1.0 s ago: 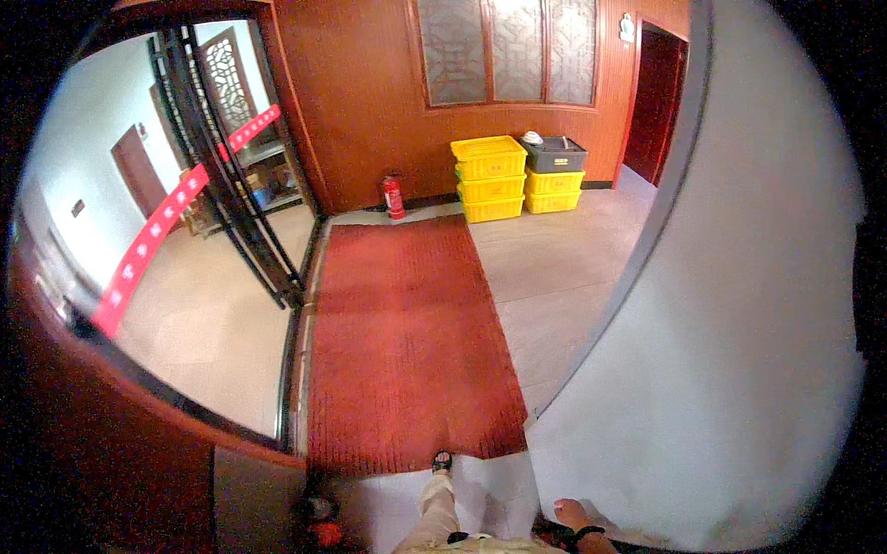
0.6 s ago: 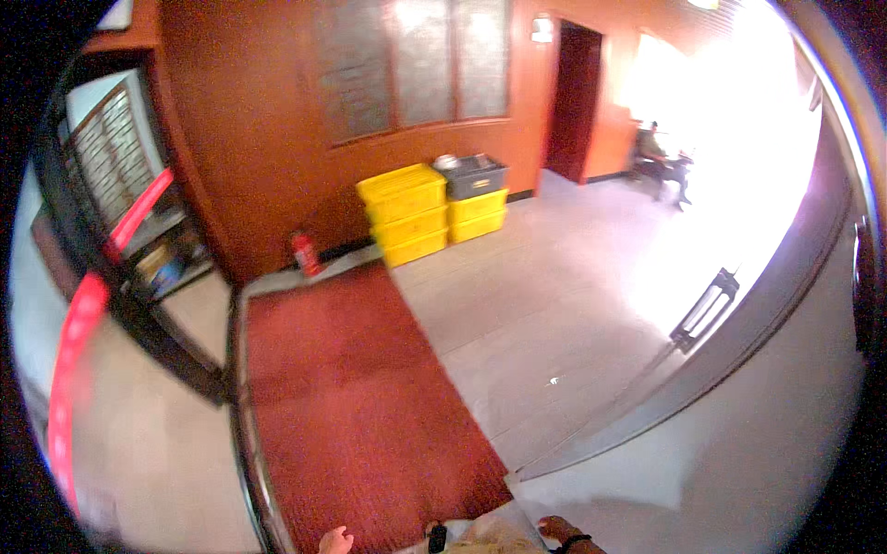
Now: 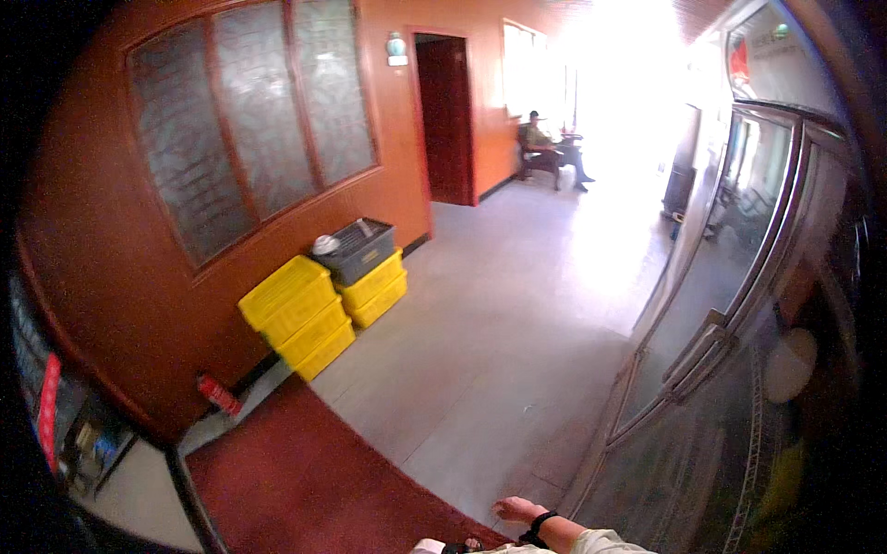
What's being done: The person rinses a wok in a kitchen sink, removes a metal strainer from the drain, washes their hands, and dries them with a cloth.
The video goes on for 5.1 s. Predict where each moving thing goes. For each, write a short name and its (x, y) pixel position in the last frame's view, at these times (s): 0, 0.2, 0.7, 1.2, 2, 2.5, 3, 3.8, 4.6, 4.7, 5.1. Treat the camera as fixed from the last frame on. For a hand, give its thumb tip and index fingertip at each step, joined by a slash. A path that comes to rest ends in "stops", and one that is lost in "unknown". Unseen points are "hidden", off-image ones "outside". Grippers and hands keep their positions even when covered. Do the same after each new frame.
left hand: outside (378, 512)/(376, 509) (388, 352)/(388, 348) (475, 299)/(479, 299) (538, 197)/(538, 206) (589, 190)/(588, 193) (639, 183)/(638, 186) (702, 196)/(701, 198) (741, 213)/(740, 216) stops
right hand: (497, 517)/(496, 513) (558, 487)/(556, 484) (575, 517)/(580, 517) (553, 373)/(557, 377) (570, 216)/(565, 221) (618, 203)/(616, 208) (663, 241)/(662, 245) (726, 252)/(726, 254) (751, 244)/(751, 247) (755, 243)/(756, 246) (758, 222)/(757, 222)

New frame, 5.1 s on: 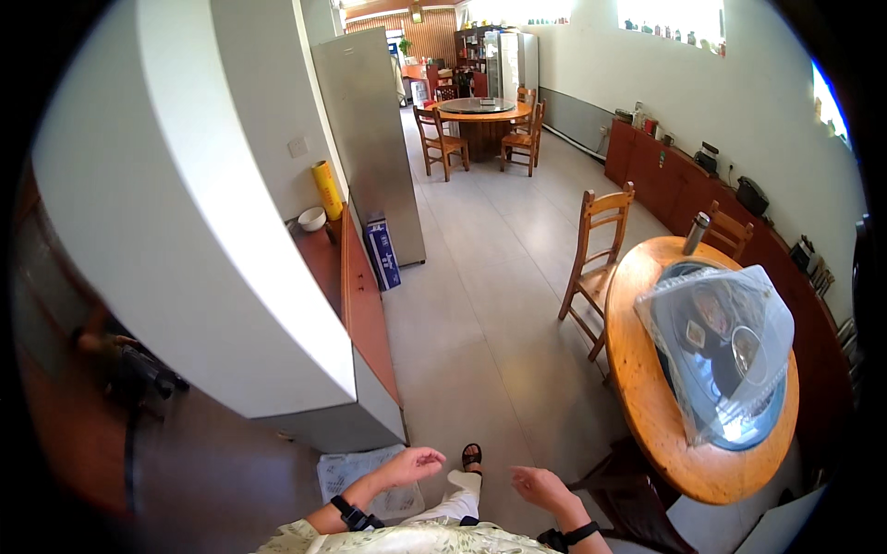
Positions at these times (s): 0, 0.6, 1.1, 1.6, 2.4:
left hand: (441, 466)/(445, 460) (496, 209)/(497, 210) (485, 181)/(486, 182) (478, 151)/(481, 146) (453, 131)/(451, 132)
right hand: (516, 483)/(515, 472) (501, 251)/(490, 261) (485, 194)/(482, 202) (467, 160)/(465, 165) (454, 129)/(452, 133)

